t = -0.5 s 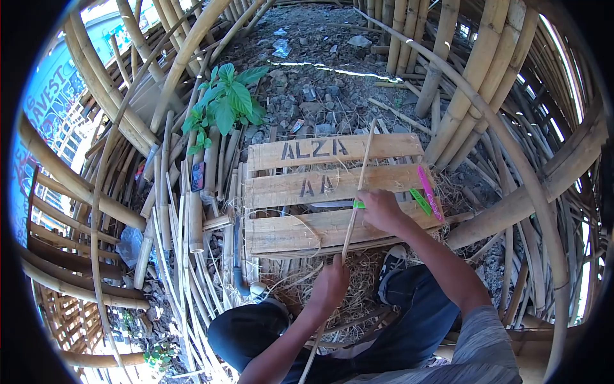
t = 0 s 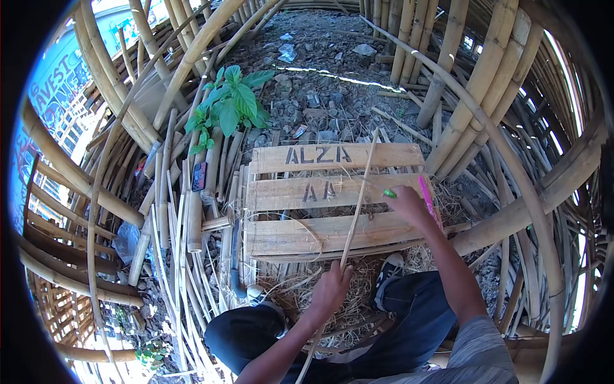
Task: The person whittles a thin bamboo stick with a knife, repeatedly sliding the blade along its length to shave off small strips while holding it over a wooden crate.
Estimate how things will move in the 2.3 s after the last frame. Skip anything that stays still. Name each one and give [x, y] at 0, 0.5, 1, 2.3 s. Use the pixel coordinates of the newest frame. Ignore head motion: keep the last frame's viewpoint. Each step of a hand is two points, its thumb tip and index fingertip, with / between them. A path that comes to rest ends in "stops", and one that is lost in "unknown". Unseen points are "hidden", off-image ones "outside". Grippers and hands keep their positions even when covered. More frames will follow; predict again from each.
thin bamboo stick: [344, 259] [344, 259] [346, 260] [354, 271]
green-handled knife: [388, 193] [357, 237] [367, 221] [390, 201]
left hand: [349, 269]/[339, 268] [347, 266]/[341, 275] [348, 269]/[341, 276] [352, 286]/[344, 292]
right hand: [384, 199]/[393, 204] [359, 243]/[368, 241] [370, 225]/[378, 226] [392, 212]/[398, 215]

